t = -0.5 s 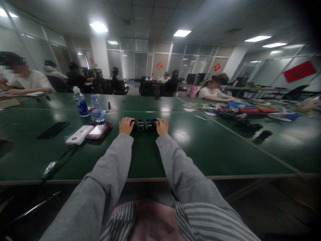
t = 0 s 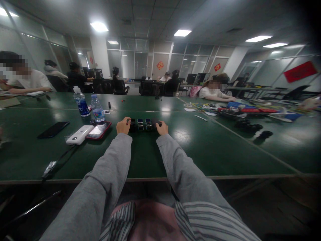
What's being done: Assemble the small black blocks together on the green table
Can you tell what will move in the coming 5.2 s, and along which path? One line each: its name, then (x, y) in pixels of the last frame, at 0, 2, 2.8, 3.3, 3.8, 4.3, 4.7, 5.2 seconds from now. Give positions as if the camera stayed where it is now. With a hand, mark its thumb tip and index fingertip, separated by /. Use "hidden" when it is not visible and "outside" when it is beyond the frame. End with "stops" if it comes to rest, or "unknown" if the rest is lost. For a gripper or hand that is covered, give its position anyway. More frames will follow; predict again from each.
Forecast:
black rectangular block: (155, 125) (247, 152) stops
right hand: (157, 124)/(159, 121) (236, 137)/(256, 127) (149, 129)/(152, 124) (151, 129)/(153, 124) (151, 130)/(153, 124) stops

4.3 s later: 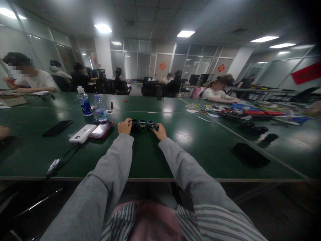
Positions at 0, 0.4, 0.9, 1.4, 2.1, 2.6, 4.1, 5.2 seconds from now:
green toy vehicle block: (152, 125) (151, 125) (151, 124) (151, 124) (152, 125) (152, 125) (167, 136) hidden
right hand: (154, 130)/(156, 125) (155, 130)/(156, 124) (155, 130)/(156, 124) (155, 130)/(156, 124) (152, 129)/(155, 125) (156, 126)/(156, 127) (167, 138)/(166, 131) unknown

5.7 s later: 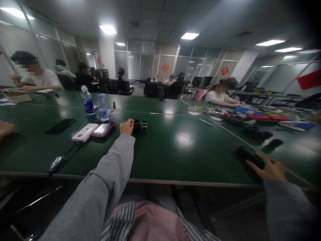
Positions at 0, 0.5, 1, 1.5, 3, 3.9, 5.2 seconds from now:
black rectangular block: (211, 147) (178, 136) (153, 128) (158, 127) stops

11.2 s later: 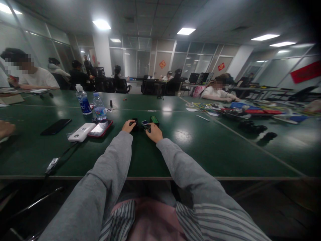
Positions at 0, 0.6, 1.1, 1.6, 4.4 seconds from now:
black and silver toy vehicle block: (146, 125) (149, 130) (245, 149) (249, 150) (249, 150)
right hand: (147, 130)/(149, 125) (150, 136)/(149, 127) (240, 149)/(248, 144) (244, 141)/(256, 129) unknown

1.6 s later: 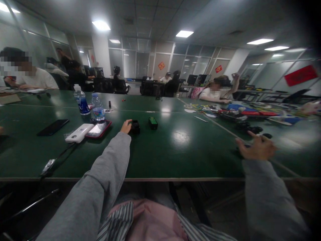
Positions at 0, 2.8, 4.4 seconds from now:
black and silver toy vehicle block: (243, 149) (243, 149) (140, 129)
left hand: (131, 124)/(132, 120) (133, 128)/(135, 124) (139, 126)/(135, 121)

